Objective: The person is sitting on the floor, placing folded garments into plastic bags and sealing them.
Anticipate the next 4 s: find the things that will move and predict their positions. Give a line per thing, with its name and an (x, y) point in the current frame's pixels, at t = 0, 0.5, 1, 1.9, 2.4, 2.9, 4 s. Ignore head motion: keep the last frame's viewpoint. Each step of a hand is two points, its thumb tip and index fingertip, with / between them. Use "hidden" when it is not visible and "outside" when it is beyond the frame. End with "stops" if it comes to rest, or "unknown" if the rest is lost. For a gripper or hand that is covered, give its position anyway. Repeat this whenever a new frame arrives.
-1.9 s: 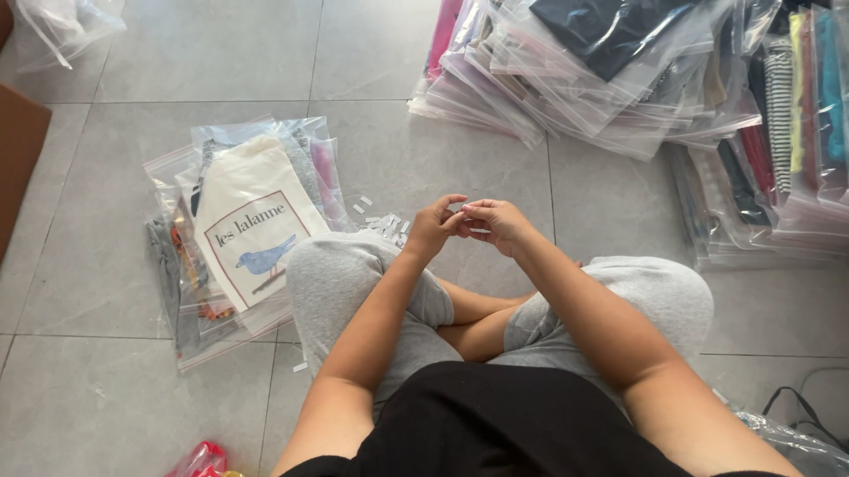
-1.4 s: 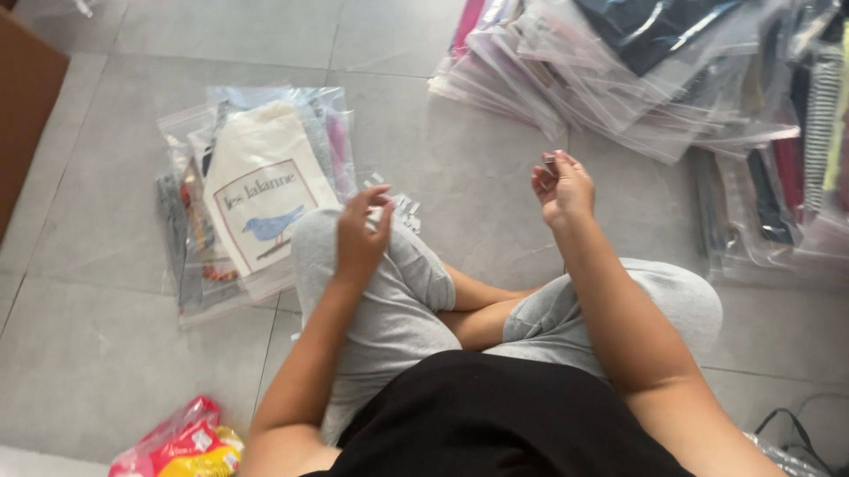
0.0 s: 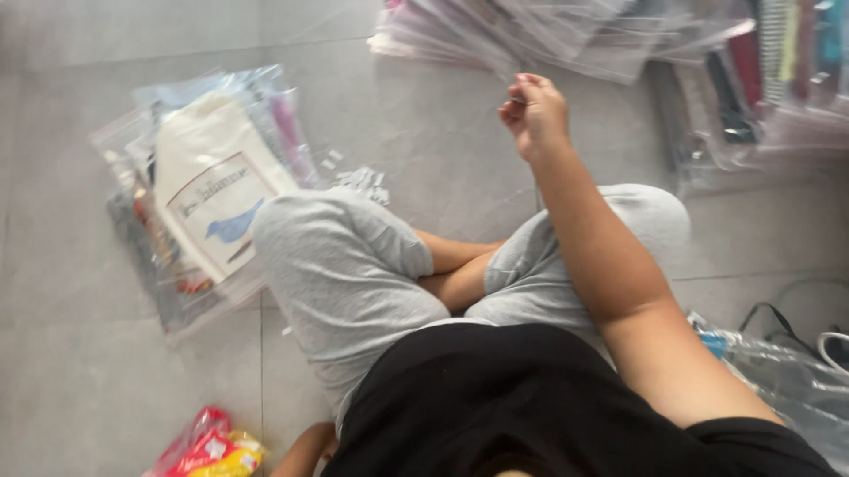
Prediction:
clear zip bag with labels and a blue item: (769, 374) (769, 374) (769, 374) (782, 181) (557, 110) (473, 155) (466, 163)
right hand: (523, 82)/(522, 76) (588, 75)/(579, 73) (799, 288)/(816, 300) (836, 169)/outside (597, 32)/(599, 42) (512, 121)/(522, 115) (499, 170)/(500, 159)

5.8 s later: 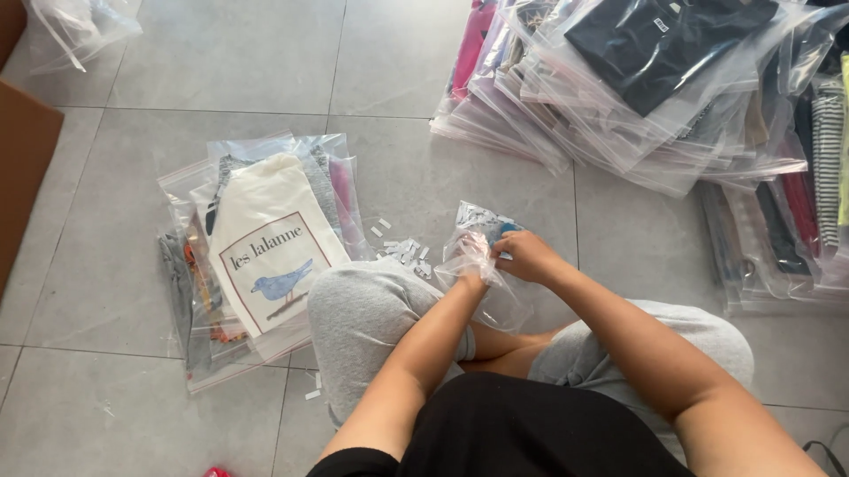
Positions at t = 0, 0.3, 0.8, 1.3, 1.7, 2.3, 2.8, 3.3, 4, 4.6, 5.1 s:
clear zip bag with labels and a blue item: (480, 258) (481, 252) (486, 244) (489, 237) (486, 239) (482, 242) (482, 251) (503, 240) (487, 240) (542, 229) (560, 235)
small white size sticker: hidden hidden hidden hidden hidden hidden hidden (483, 234) (487, 179) (469, 171) (493, 183)
left hand: (481, 236)/(475, 222) (469, 222)/(459, 203) (470, 229)/(454, 222) (464, 213)/(459, 202) (474, 219)/(466, 220) (483, 231)/(477, 231) (495, 257)/(486, 258) (483, 232)/(479, 242) (485, 177)/(489, 184) (471, 173)/(476, 181) (495, 186)/(498, 193)
right hand: (495, 263)/(497, 260) (495, 266)/(497, 264) (499, 259)/(502, 259) (501, 255)/(501, 252) (502, 255)/(502, 252) (500, 240)/(501, 241) (502, 231)/(497, 227) (524, 212)/(530, 217) (495, 254)/(523, 195) (592, 208)/(578, 186) (583, 250)/(586, 209)

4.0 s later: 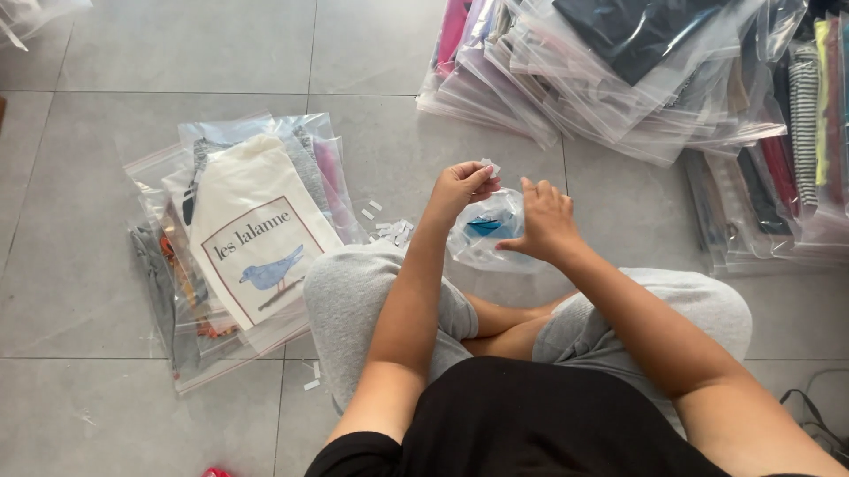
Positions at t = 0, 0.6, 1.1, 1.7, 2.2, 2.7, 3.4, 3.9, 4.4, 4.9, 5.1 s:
clear zip bag with labels and a blue item: (491, 232) (548, 218) (565, 223) (568, 224) (599, 201) (670, 216) (665, 209) stops
small white size sticker: (490, 168) (469, 161) (495, 173) (497, 183) (504, 187) (503, 183) (517, 190) (520, 186) (513, 193) (504, 201) (504, 198)
left hand: (488, 167)/(491, 174) (472, 163)/(477, 171) (497, 176)/(500, 183) (498, 187)/(502, 194) (503, 189)/(506, 196) (502, 186)/(506, 190) (516, 193)/(519, 197) (519, 189)/(517, 192) (511, 185)/(517, 191) (503, 195)/(517, 197) (501, 191)/(514, 197)
right hand: (500, 245)/(526, 184) (598, 195)/(583, 173) (589, 238)/(589, 196) (583, 223)/(580, 193) (659, 156)/(647, 145) (679, 192)/(719, 182) (524, 198)/(523, 191) (524, 191)/(524, 184) (514, 205)/(512, 200) (509, 208)/(511, 210) (509, 209)/(511, 213)

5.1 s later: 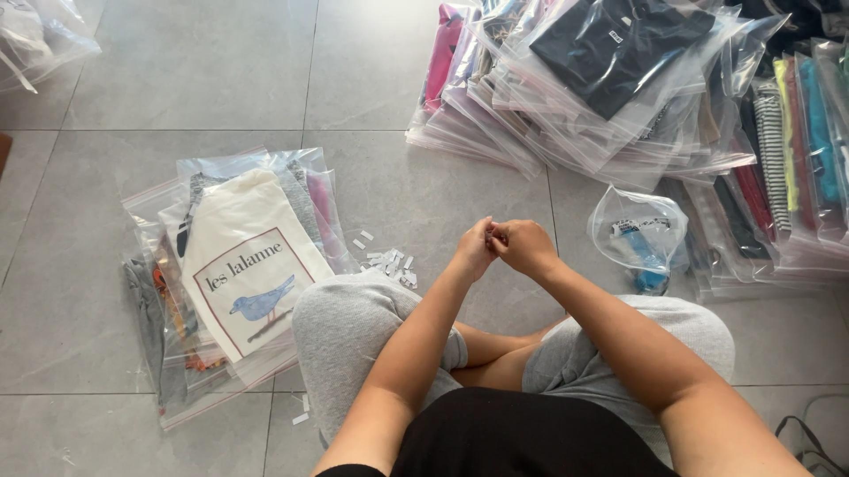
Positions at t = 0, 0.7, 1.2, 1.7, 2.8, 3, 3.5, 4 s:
bagged cream shirt with blue bird print: (251, 266) (251, 266) (251, 266) (251, 266) (250, 226) (398, 209) (506, 238) (495, 250)
left hand: (488, 223)/(500, 228) (481, 231)/(492, 228) (460, 225)/(469, 223) (258, 276)/(245, 289) (242, 167)/(249, 166) (361, 149)/(365, 150) (447, 219)/(441, 221) (453, 267)/(434, 264)
right hand: (495, 240)/(497, 244) (489, 244)/(491, 234) (506, 218)/(499, 229) (523, 218)/(511, 221) (514, 218)/(502, 240) (503, 222)/(478, 269) (543, 209)/(550, 212) (541, 239)/(570, 237)

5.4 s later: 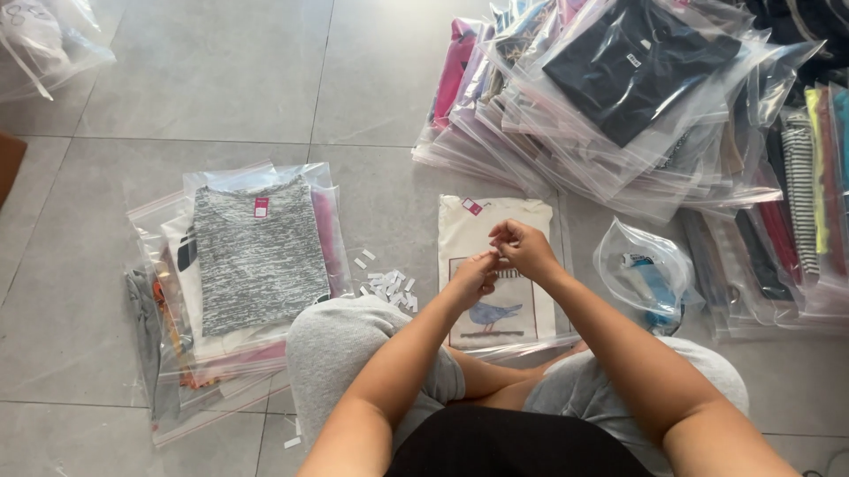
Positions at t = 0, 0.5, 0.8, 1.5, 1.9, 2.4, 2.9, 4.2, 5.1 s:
left hand: (502, 250)/(510, 256) (496, 244)/(499, 243) (493, 237)/(505, 247) (494, 246)/(501, 247) (492, 246)/(495, 245) (490, 244)/(491, 244) (491, 243)/(490, 240) stops

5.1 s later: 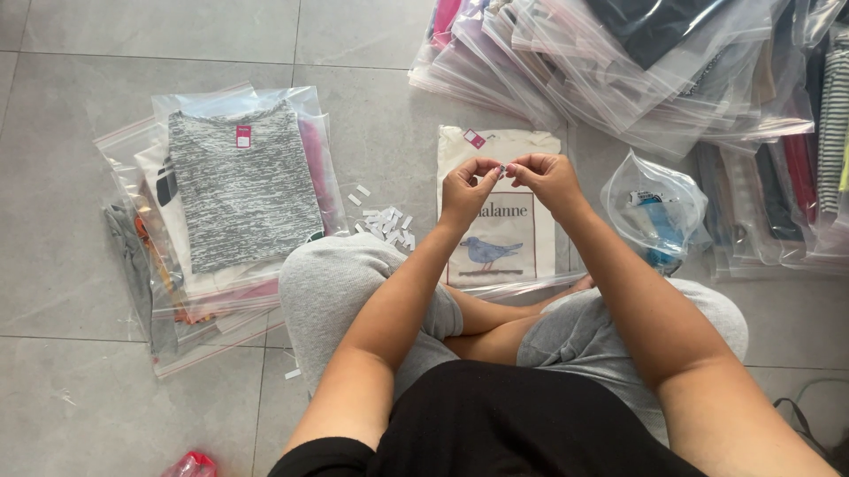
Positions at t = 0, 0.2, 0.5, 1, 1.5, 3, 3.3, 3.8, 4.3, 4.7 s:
small white size sticker: (504, 170) (504, 171) (507, 170) (505, 170) (507, 163) (508, 164) (506, 166) (501, 170) (514, 157) (523, 159)
left hand: (497, 172)/(500, 168) (497, 173)/(499, 169) (499, 173)/(501, 170) (505, 170)/(502, 164) (502, 166)/(500, 162) (505, 168)/(505, 164) (499, 168)/(506, 159) (501, 168)/(506, 156) (490, 169)/(489, 168) (408, 196)/(407, 198)
right hand: (510, 168)/(507, 167) (509, 169)/(507, 168) (511, 169)/(507, 169) (510, 169)/(507, 173) (509, 165)/(518, 158) (508, 162)/(514, 162) (510, 163)/(515, 161) (501, 166)/(504, 169) (520, 155)/(522, 158) (528, 157)/(529, 158)

